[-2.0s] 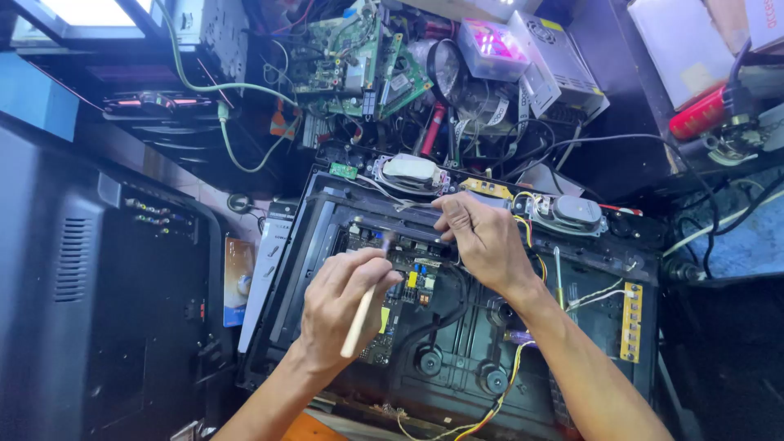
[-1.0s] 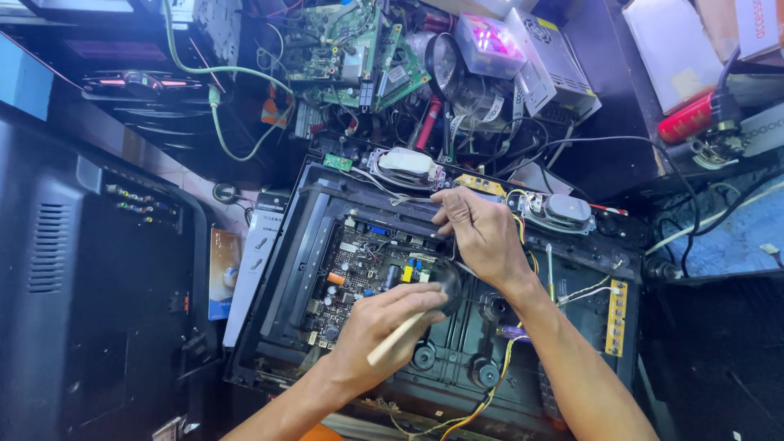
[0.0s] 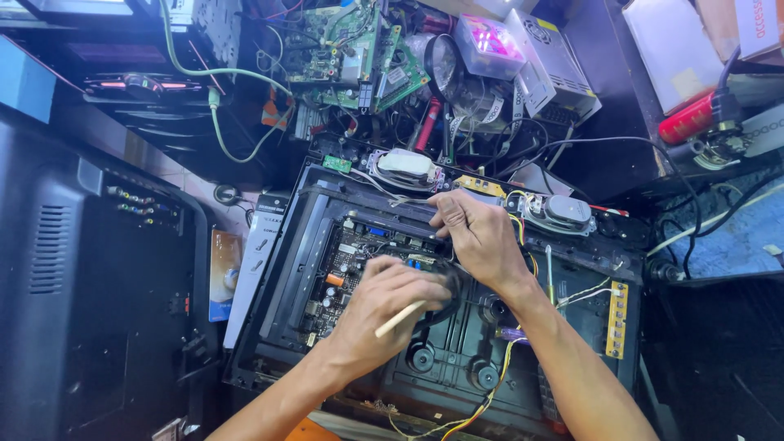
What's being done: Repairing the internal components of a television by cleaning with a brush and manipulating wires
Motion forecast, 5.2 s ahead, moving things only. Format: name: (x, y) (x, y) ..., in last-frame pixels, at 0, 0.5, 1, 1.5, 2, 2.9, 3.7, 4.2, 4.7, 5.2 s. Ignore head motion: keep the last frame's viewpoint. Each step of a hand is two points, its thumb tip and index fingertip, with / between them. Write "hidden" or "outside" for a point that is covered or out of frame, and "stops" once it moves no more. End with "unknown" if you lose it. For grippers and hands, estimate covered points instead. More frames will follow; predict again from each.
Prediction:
wooden-handled brush: (410, 310) (429, 310) (426, 312) (504, 356) (382, 283) (380, 376) (373, 381) (390, 374) (429, 424) (302, 290)
left hand: (431, 300)/(446, 304) (419, 301)/(446, 295) (446, 314)/(447, 309) (470, 327)/(475, 327) (416, 291)/(406, 282) (394, 350)/(410, 349) (386, 366)/(396, 351) (404, 395)/(407, 372) (405, 401)/(403, 420) (339, 295)/(342, 289)
right hand: (444, 198)/(428, 209) (442, 200)/(427, 209) (440, 201)/(427, 211) (442, 200)/(429, 208) (444, 198)/(429, 207) (438, 204)/(427, 212) (433, 209)/(424, 213) (432, 212)/(423, 217) (431, 213)/(423, 218) (442, 200)/(433, 197)

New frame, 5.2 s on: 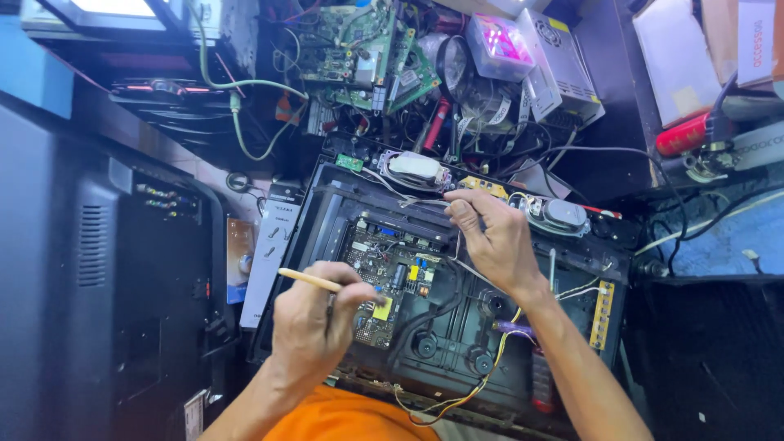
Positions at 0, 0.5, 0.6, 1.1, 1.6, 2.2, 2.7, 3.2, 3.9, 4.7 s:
wooden-handled brush: (331, 287) (339, 274) (379, 294) (501, 310) (489, 271) (493, 256) (473, 285) (478, 290) (432, 268) (409, 277)
left hand: (365, 292)/(365, 286) (376, 274)/(372, 274) (412, 298)/(404, 287) (496, 304)/(473, 304) (325, 183)/(309, 162) (331, 193)/(309, 171) (373, 200)/(367, 182) (361, 217)/(372, 201) (367, 216)/(367, 203) (367, 213)/(366, 204)
right hand: (454, 204)/(445, 199) (502, 290)/(494, 273) (484, 309)/(482, 287) (472, 310)/(472, 311) (455, 277)/(456, 273) (452, 274)/(463, 262) (446, 296)/(445, 291) (449, 295)/(454, 291) (418, 288)/(420, 285) (403, 298)/(411, 302)

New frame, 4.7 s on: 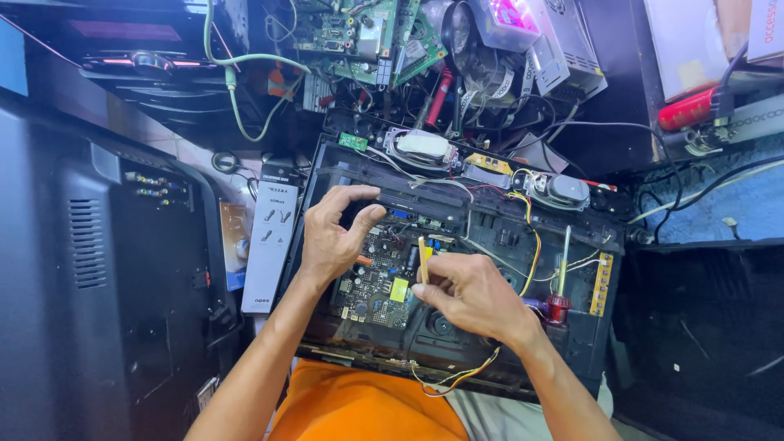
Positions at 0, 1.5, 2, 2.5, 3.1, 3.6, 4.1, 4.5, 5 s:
wooden-handled brush: (424, 267) (426, 253) (429, 246) (541, 260) (531, 332) (522, 321) (514, 319) (483, 294) (456, 252)
right hand: (419, 289)/(427, 292) (423, 278)/(435, 282) (424, 272)/(439, 274) (501, 261)/(503, 253) (523, 332)/(538, 322) (496, 312)/(502, 308) (489, 313)/(490, 308) (465, 296)/(460, 289) (441, 264)/(451, 271)

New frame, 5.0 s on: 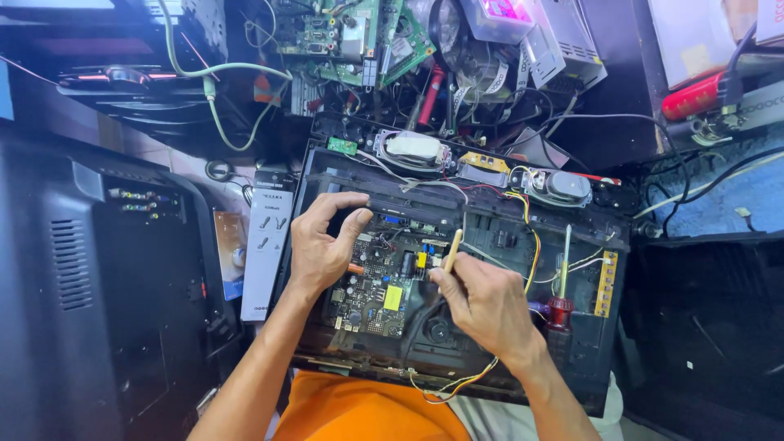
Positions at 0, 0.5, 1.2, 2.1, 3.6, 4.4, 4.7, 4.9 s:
wooden-handled brush: (450, 258) (506, 291) (453, 338) (525, 337) (509, 288) (503, 295) (513, 304) (565, 302)
right hand: (434, 271)/(446, 278) (480, 284)/(478, 268) (434, 343)/(432, 333) (504, 329)/(508, 322) (488, 286)/(490, 287) (484, 294)/(487, 301) (499, 306)/(499, 300) (544, 300)/(548, 298)

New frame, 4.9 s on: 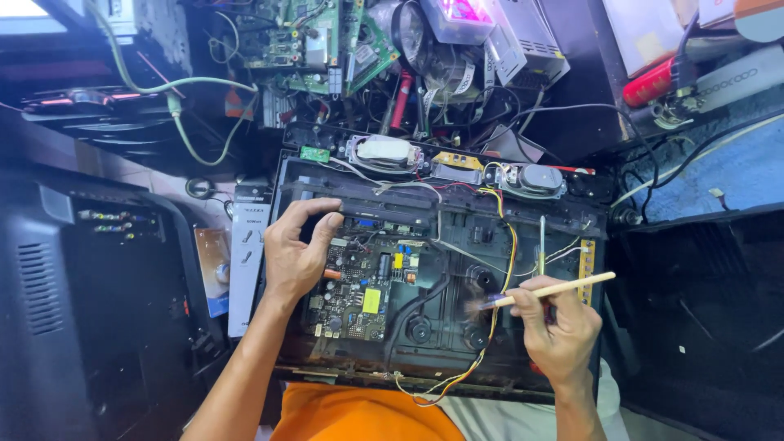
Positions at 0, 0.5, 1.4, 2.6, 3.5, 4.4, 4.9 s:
wooden-handled brush: (539, 293) (494, 301) (509, 290) (448, 351) (452, 346) (479, 363) (476, 336)
left hand: (335, 216)/(339, 204) (337, 216)/(340, 204) (337, 217)/(337, 206) (336, 217)/(337, 206) (335, 217)/(337, 207) (333, 216)/(335, 206) (273, 228)/(283, 218)
right hand: (518, 292)/(523, 290) (474, 304)/(486, 311) (490, 290)/(490, 287) (462, 343)/(431, 332) (443, 341)/(438, 332) (463, 353)/(461, 339) (456, 325)/(452, 308)

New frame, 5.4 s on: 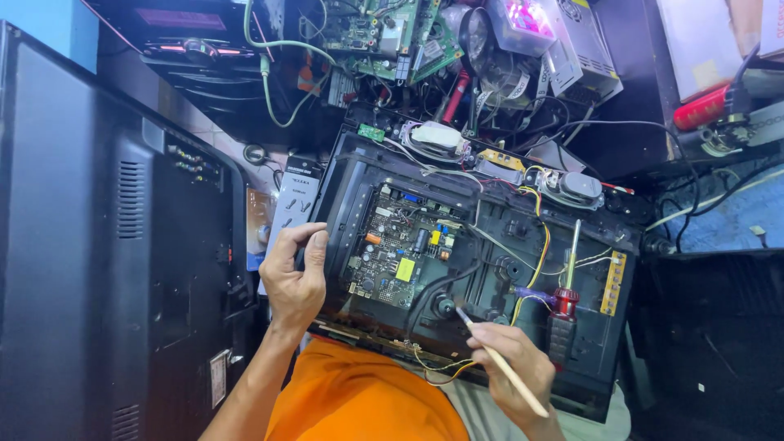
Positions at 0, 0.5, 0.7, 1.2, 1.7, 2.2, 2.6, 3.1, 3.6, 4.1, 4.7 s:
wooden-handled brush: (499, 359) (461, 294) (464, 282) (400, 237) (345, 284) (344, 310) (434, 265) (531, 268) (526, 255) (529, 254) (560, 244)
yellow and white wire bundle: (529, 287) (529, 287) (529, 287) (529, 287) (529, 287) (529, 287) (529, 287) (529, 287) (503, 341) (505, 341) (535, 305)
left hand: (319, 235)/(323, 227) (399, 296)/(393, 276) (452, 300)/(458, 283) (439, 267)/(442, 263) (367, 293)/(360, 287) (364, 299)/(357, 297) (419, 301)/(421, 274) (479, 276)/(483, 257) (412, 344)/(400, 329) (452, 385)/(442, 365) (441, 320)/(428, 320)
right hand: (479, 354)/(476, 338) (448, 299)/(447, 293) (454, 292)/(451, 281) (448, 282)/(444, 281) (469, 282)/(465, 260) (465, 273)/(467, 258) (476, 299)/(484, 277) (512, 275)/(516, 253) (510, 259)/(520, 235) (514, 269)/(519, 245) (556, 276)/(550, 253)

